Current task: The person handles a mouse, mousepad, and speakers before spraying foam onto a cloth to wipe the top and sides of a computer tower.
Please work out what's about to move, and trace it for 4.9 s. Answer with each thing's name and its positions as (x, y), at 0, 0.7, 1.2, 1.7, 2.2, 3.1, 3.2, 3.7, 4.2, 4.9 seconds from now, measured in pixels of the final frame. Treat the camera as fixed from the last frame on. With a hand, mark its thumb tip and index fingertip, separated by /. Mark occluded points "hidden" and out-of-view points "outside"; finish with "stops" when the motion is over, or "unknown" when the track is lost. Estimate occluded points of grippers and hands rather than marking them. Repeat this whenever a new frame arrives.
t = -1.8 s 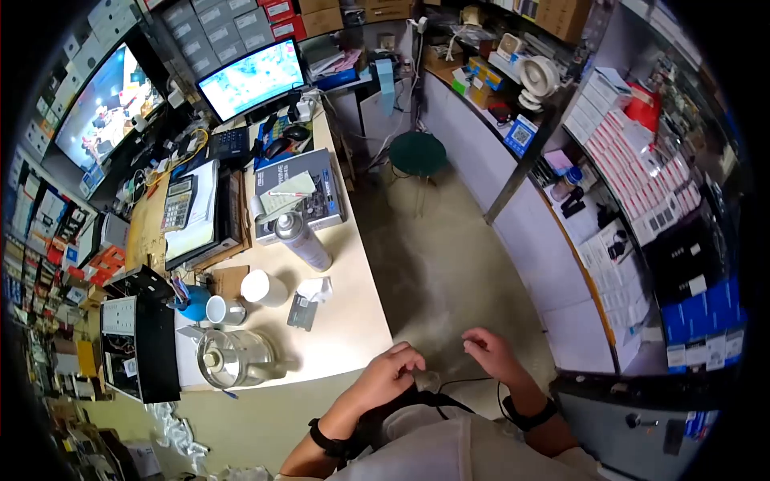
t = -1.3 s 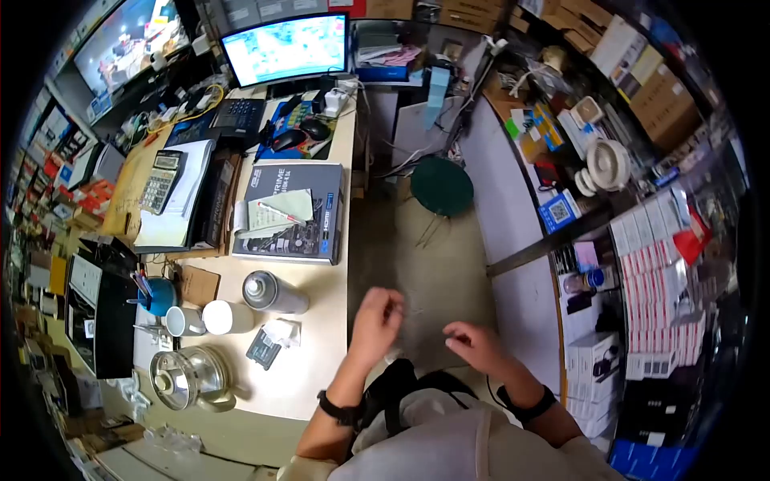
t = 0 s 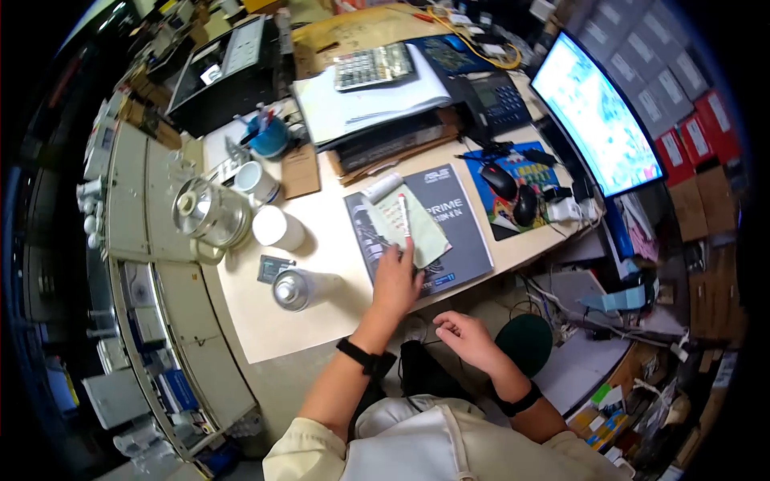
white and yellow foam spray can: (307, 287) (307, 287) (307, 287) (307, 287) (307, 287) (307, 287) (307, 287) (311, 289) (198, 312) (130, 129)
left hand: (419, 273)/(410, 242) (202, 433)/(186, 403) (132, 350)/(130, 331) (99, 256)/(111, 241) (115, 156)/(126, 151) (120, 234)/(137, 234) (130, 250)/(149, 251) (173, 290)/(193, 293) (154, 279)/(174, 279) (118, 146)/(134, 133)
right hand: (439, 332)/(438, 324) (215, 384)/(220, 377) (131, 361)/(127, 335) (115, 237)/(129, 241) (110, 155)/(118, 159) (131, 258)/(145, 260) (153, 278)/(171, 286) (289, 274)/(317, 329) (173, 299)/(187, 324) (108, 110)/(117, 94)

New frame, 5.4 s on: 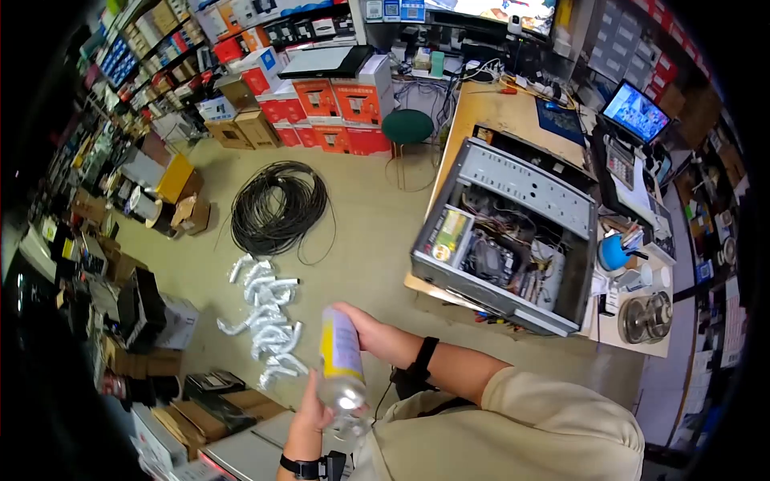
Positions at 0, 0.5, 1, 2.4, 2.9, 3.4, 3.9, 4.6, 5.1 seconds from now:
white and yellow foam spray can: (343, 367) (317, 170) (349, 110) (440, 107) (418, 127) (451, 97) (439, 114) (444, 107) (463, 100)
yellow cloth: hidden hidden (403, 58) (503, 134) (486, 86) (472, 101) stops
left hand: (302, 366)/(347, 372) (262, 218)/(280, 228) (311, 131)/(315, 135) (505, 154)/(506, 155) (493, 91)/(502, 99) (479, 103)/(488, 100) (466, 91)/(471, 90) (449, 92)/(454, 93) (459, 101)/(465, 102)
right hand: (331, 303)/(324, 316) (302, 111)/(334, 93) (343, 90)/(365, 69) (437, 92)/(458, 82) (425, 114)/(432, 144) (458, 86)/(478, 84) (455, 101)/(472, 102) (459, 93)/(475, 97) (470, 92)/(492, 91)

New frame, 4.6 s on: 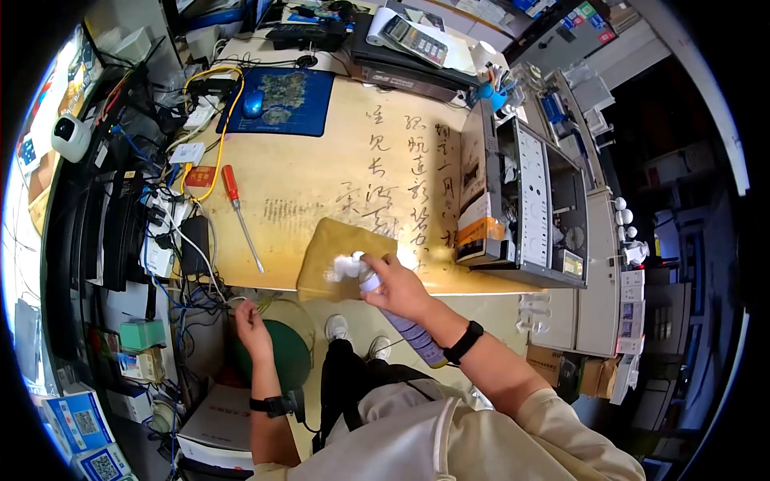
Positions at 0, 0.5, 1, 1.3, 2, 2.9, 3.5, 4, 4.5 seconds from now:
white and yellow foam spray can: (403, 317) (433, 285) (445, 207) (432, 199) (558, 438) outside outside outside outside
yellow cloth: (342, 260) (351, 260) (362, 272) (409, 316) (564, 415) (586, 469) outside outside outside
left hand: (253, 311)/(249, 302) (297, 290)/(289, 278) (307, 295)/(318, 269) (314, 318)/(343, 293) (572, 394)/(570, 393) (598, 457)/(592, 464) (581, 480)/outside (576, 471)/(573, 473) (579, 472)/(575, 474)
right hand: (366, 295)/(364, 260) (416, 273)/(432, 228) (438, 212)/(492, 185) (438, 216)/(485, 188) (568, 446)/(579, 451) outside outside outside outside

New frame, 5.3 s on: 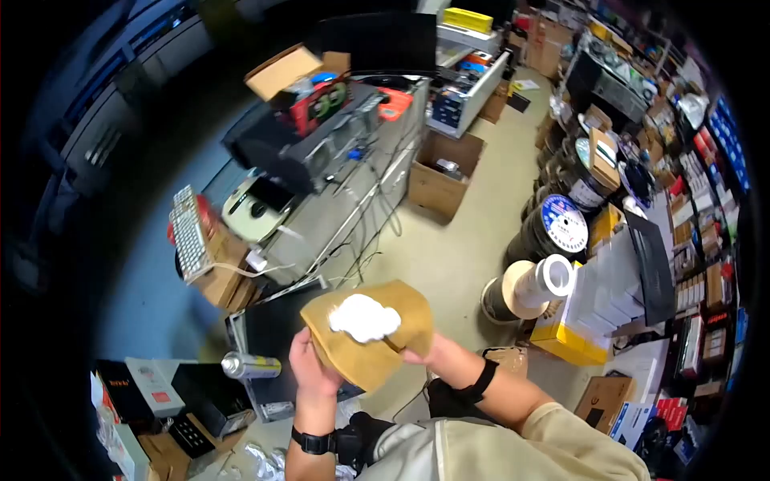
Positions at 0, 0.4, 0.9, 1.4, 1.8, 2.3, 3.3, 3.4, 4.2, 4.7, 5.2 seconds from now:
yellow cloth: (367, 331) (477, 240) (433, 143) (427, 100) (423, 77) (449, 43) (405, 50) (395, 54) (318, 95) (311, 104) (283, 107)
open red cardboard box with blue speakers: (309, 96) (309, 96) (309, 96) (309, 98) (307, 77) (364, 57) (264, 158) (247, 184) (233, 198) stops
left hand: (304, 327)/(328, 306) (413, 226)/(438, 220) (374, 125)/(376, 121) (304, 117)/(258, 99) (311, 89)/(265, 79) (387, 57)/(353, 60) (302, 151)/(284, 187) (285, 173)/(264, 213) (265, 190)/(230, 216) (310, 156)/(267, 159) (314, 161)/(281, 159)
right hand: (392, 313)/(367, 308) (508, 228)/(486, 207) (449, 123)/(423, 125) (438, 83)/(420, 84) (437, 63)/(418, 62) (456, 35)/(440, 33) (410, 34)/(391, 38) (402, 37)/(381, 41) (318, 116)/(309, 100) (321, 124)/(307, 115) (279, 126)/(275, 114)

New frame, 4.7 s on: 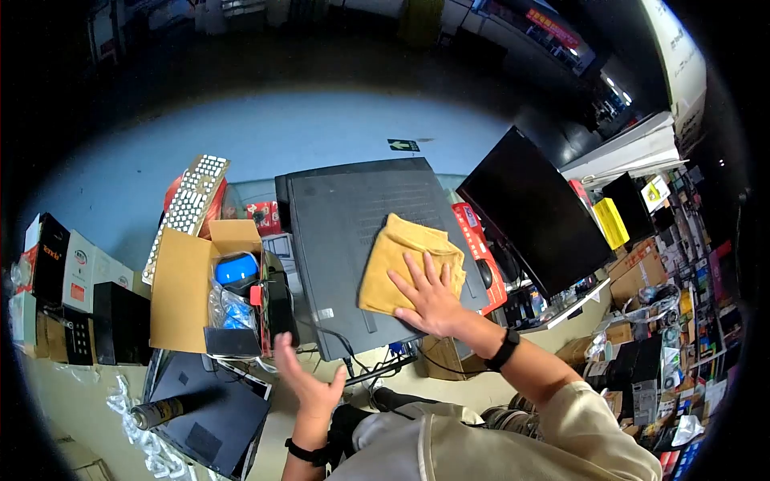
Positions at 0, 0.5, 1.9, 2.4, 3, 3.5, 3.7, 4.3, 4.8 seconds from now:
yellow cloth: (410, 267) (379, 223) (434, 253) (336, 215) (418, 190) (365, 300) (329, 265) (422, 233) (385, 269)
left hand: (342, 365)/(285, 342) (344, 360)/(310, 324) (345, 358)/(311, 320) (348, 357)/(310, 321) (345, 358)/(306, 316) (328, 363)/(309, 331) (323, 361)/(307, 337) (324, 367)/(312, 347) (330, 369)/(302, 331)
right hand: (395, 313)/(393, 272) (351, 249)/(363, 215) (420, 275)/(420, 242) (315, 249)/(309, 214) (410, 207)/(410, 182) (361, 353)/(346, 311) (298, 308)/(294, 268) (408, 241)/(416, 216) (387, 310)/(370, 274)

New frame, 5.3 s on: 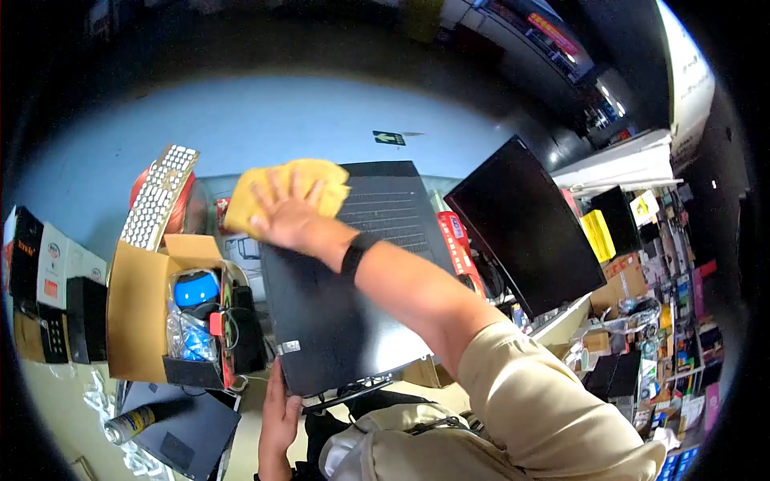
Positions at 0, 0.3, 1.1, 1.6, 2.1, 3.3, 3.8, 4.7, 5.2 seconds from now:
yellow cloth: (289, 198) (383, 193) (418, 212) (437, 260) (409, 200) (263, 197) (276, 293) (305, 334) (409, 267)
left hand: (299, 395)/(275, 360) (296, 393)/(277, 361) (283, 391)/(269, 365) (281, 392)/(268, 373) (280, 396)/(269, 373) (299, 394)/(279, 364) (303, 398)/(278, 364) (280, 394)/(265, 374) (285, 397)/(270, 378)
right hand: (253, 220)/(257, 186) (362, 201)/(367, 174) (412, 218)/(417, 190) (442, 287)/(445, 250) (404, 206)/(409, 179) (230, 204)/(244, 169) (267, 341)/(261, 304) (317, 387)/(297, 348) (397, 297)/(408, 263)

